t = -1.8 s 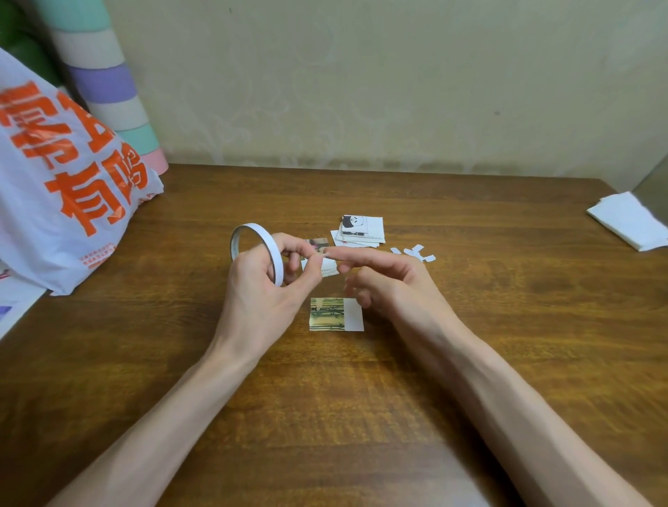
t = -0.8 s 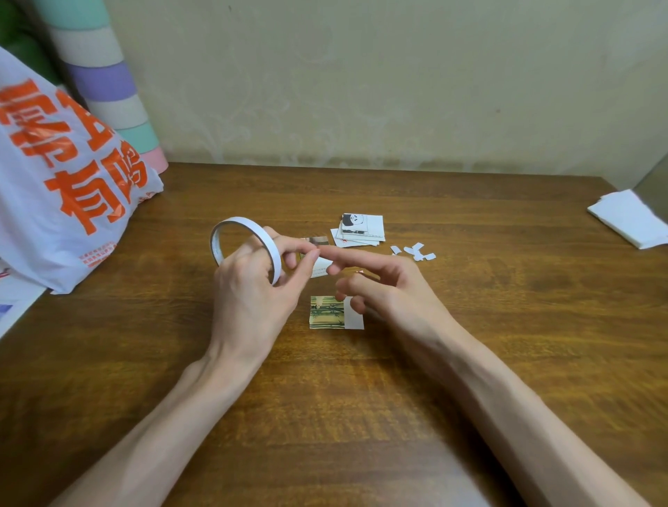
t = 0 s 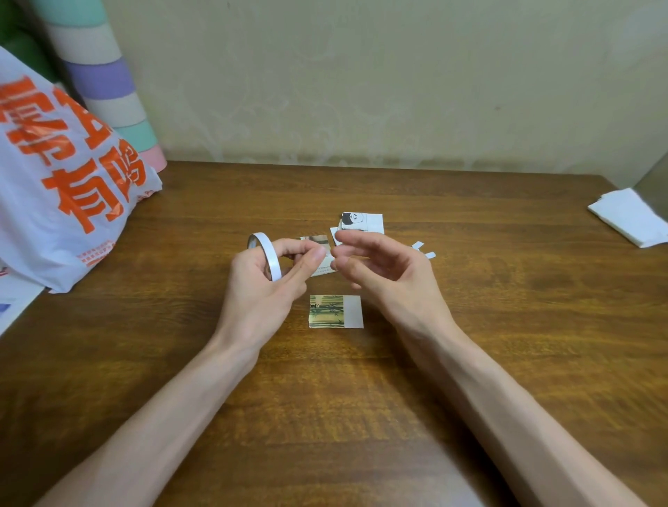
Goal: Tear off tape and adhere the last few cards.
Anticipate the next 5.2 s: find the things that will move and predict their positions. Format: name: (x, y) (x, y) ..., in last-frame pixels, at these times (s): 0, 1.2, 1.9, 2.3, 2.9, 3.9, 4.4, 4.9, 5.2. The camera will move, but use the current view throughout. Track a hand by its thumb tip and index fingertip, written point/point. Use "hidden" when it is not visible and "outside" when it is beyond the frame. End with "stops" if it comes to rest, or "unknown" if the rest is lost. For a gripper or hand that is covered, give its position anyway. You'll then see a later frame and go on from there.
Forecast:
white double-sided tape roll: (265, 256) (266, 258) (268, 258) (252, 253) (263, 265) (264, 266) (268, 268) stops
small piece of tape: (326, 251) (328, 253) (330, 250) (328, 253) (338, 303) (336, 304) (337, 303) hidden hidden
left hand: (319, 250)/(320, 253) (320, 251)/(321, 252) (306, 235)/(328, 246) (316, 264)/(321, 247) (332, 318)/(326, 293) (332, 316)/(326, 292) (332, 317)/(334, 302) (331, 316)/(341, 302) (332, 315)/(341, 300)
right hand: (341, 262)/(339, 240) (340, 259)/(335, 260) (343, 251)/(339, 254) (351, 252)/(336, 260) (349, 265)/(336, 300) (349, 264)/(338, 301) (348, 268)/(340, 301) (350, 268)/(340, 300) (361, 266)/(363, 294)

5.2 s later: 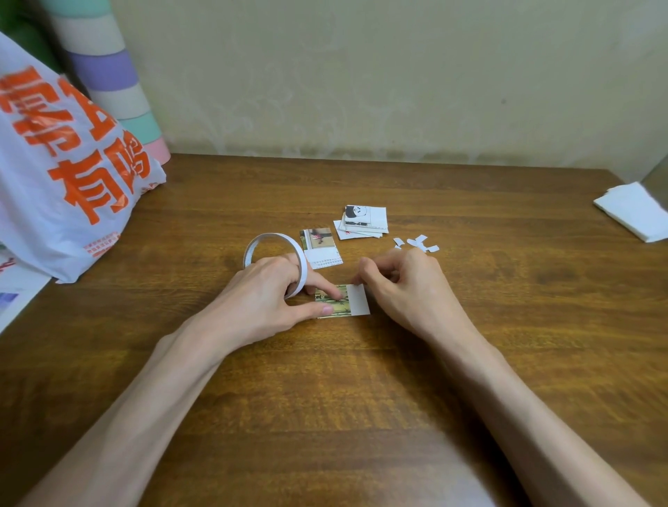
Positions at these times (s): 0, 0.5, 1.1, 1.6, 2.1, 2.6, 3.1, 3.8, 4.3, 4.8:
white double-sided tape roll: (276, 261) (276, 261) (271, 259) (272, 258) (272, 259) (269, 249) (304, 244) (308, 235) (309, 235) (308, 242)
left hand: (335, 307)/(344, 292) (335, 307)/(342, 291) (333, 307)/(333, 284) (332, 306)/(329, 285) (334, 308)/(331, 286) (310, 272)/(329, 265) (337, 265)/(335, 284) (331, 256)/(325, 286) (320, 252)/(333, 266) (316, 248)/(318, 276)
right hand: (364, 258)/(366, 287) (342, 286)/(342, 284) (343, 286)/(339, 277) (337, 277)/(342, 266) (340, 289)/(342, 266) (345, 252)/(342, 244) (336, 248)/(331, 230) (338, 253)/(339, 223) (337, 255)/(340, 242) (331, 259)/(331, 241)

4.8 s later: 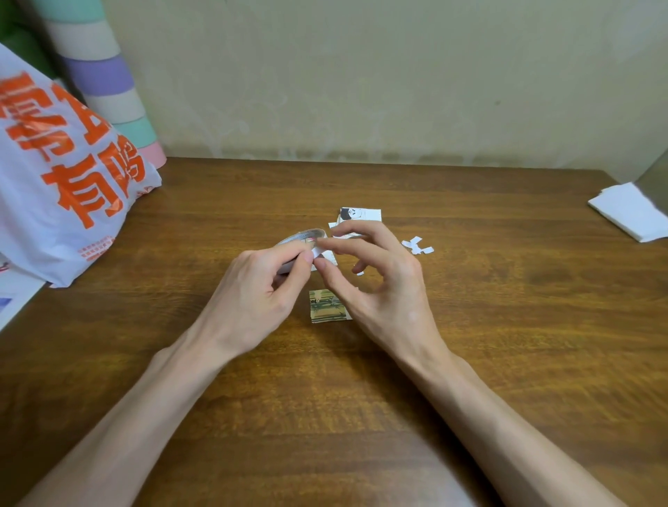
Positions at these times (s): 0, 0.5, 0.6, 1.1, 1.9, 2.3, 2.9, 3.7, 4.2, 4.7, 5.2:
white double-sided tape roll: (301, 245) (309, 247) (308, 245) (297, 252) (288, 248) (250, 234) (229, 233) (264, 244) (263, 244) (266, 245) (274, 248)
small piece of tape: hidden hidden hidden (329, 241) (333, 225) (327, 233) (306, 231) (333, 243) (333, 244) (336, 243) (344, 244)
left hand: (308, 251)/(311, 279) (326, 255)/(330, 278) (324, 254)/(324, 278) (323, 243)/(326, 272) (330, 256)/(342, 271) (322, 237)/(321, 236) (306, 228)/(306, 232) (315, 254)/(335, 244) (313, 253)/(332, 243) (317, 253)/(334, 241) (321, 259)/(342, 244)
right hand: (324, 261)/(323, 243) (336, 253)/(336, 259) (335, 253)/(335, 259) (341, 242)/(339, 253) (346, 235)/(334, 230) (339, 243)/(327, 243) (311, 276)/(325, 212) (339, 249)/(343, 251) (343, 253)/(336, 248) (344, 253)/(341, 247) (350, 254)/(348, 255)

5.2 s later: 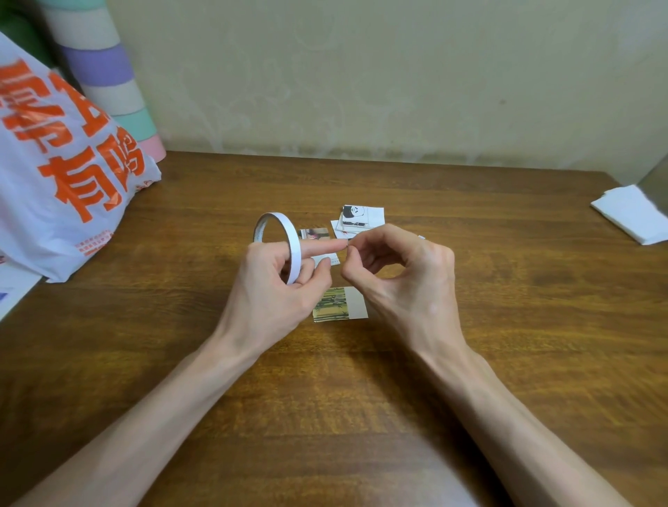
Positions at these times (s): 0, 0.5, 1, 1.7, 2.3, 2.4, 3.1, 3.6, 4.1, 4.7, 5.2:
white double-sided tape roll: (278, 246) (270, 242) (276, 245) (280, 246) (277, 245) (277, 245) (275, 244) (267, 257) (265, 258) (270, 261) (269, 263)
small piece of tape: (349, 243) (338, 236) (341, 242) (343, 247) (342, 243) (343, 243) (344, 239) (337, 275) (331, 303) hidden hidden
left hand: (325, 258)/(347, 243) (320, 246)/(339, 240) (320, 253)/(342, 246) (325, 255)/(343, 250) (323, 253)/(341, 244) (322, 253)/(342, 244) (315, 257)/(330, 266) (336, 310)/(326, 303) (336, 309)/(330, 296) (330, 315)/(322, 304) (329, 313)/(330, 303)
right hand: (355, 253)/(353, 253) (376, 240)/(373, 240) (407, 253)/(413, 253) (347, 259)/(338, 251) (355, 254)/(348, 247) (356, 252)/(350, 248) (354, 243)/(354, 249) (354, 257)/(349, 280) (333, 280)/(333, 303) stops

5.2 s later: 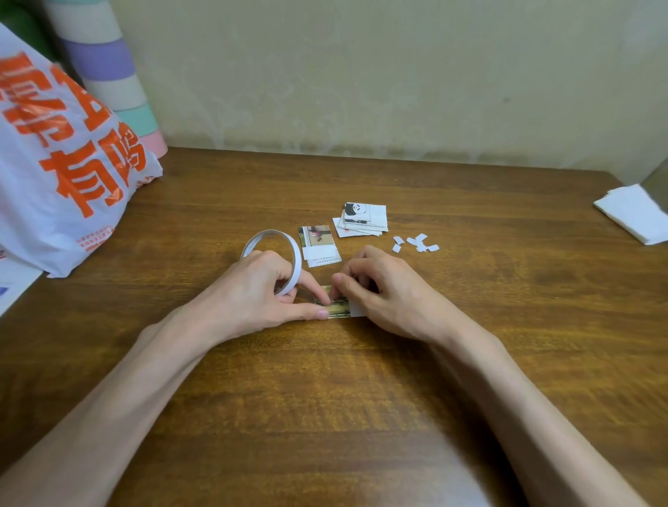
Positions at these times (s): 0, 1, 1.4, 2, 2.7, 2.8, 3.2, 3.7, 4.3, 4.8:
white double-sided tape roll: (271, 259) (263, 253) (261, 253) (263, 255) (262, 254) (262, 255) (263, 254) (262, 254) (258, 254) (219, 229)
left hand: (331, 310)/(332, 300) (330, 309)/(316, 287) (329, 307)/(319, 279) (327, 306)/(319, 284) (333, 310)/(321, 286) (333, 312)/(320, 293) (332, 309)/(325, 275) (332, 311)/(324, 276) (328, 299)/(321, 294) (289, 217)/(287, 225)
right hand: (335, 278)/(335, 298) (324, 289)/(332, 281) (318, 291)/(329, 277) (319, 294)/(325, 272) (321, 297)/(326, 278) (321, 295)/(326, 276) (323, 284)/(329, 276) (334, 267)/(336, 258) (328, 236)/(324, 226) (317, 240)/(312, 226)

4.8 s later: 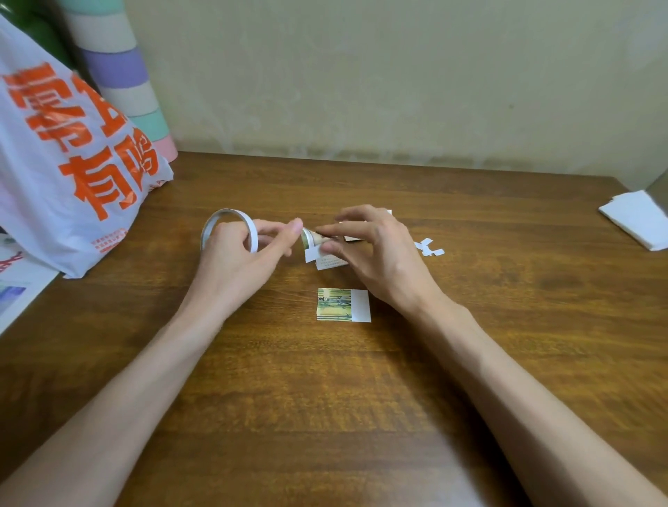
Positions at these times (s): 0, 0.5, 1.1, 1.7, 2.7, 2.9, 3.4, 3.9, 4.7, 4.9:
white double-sided tape roll: (230, 232) (260, 242) (250, 242) (253, 249) (266, 258) (266, 259) (266, 259) (270, 259) (277, 252) (277, 250)
green bamboo picture card stack: (343, 305) (343, 305) (343, 305) (343, 305) (343, 305) (343, 305) (343, 305) (337, 314) (343, 287) (341, 283)
card with tan and pink photo: (318, 246) (340, 259) (346, 290) (344, 299) (342, 301) (342, 300) (343, 302) (340, 301) (342, 269) (340, 265)
left hand: (298, 221)/(296, 229) (319, 263)/(314, 256) (307, 254)/(314, 253) (318, 281)/(318, 268) (337, 305)/(325, 286) (337, 305)/(325, 286) (338, 304)/(325, 281) (337, 306)/(326, 281) (334, 257)/(336, 268) (333, 255)/(335, 270)
right hand: (325, 244)/(320, 230) (357, 250)/(357, 261) (359, 271)/(362, 276) (353, 281)/(358, 285) (337, 297)/(355, 287) (326, 292)/(352, 283) (365, 289)/(356, 274) (341, 312)/(348, 289) (347, 264)/(351, 276) (347, 261)/(344, 268)

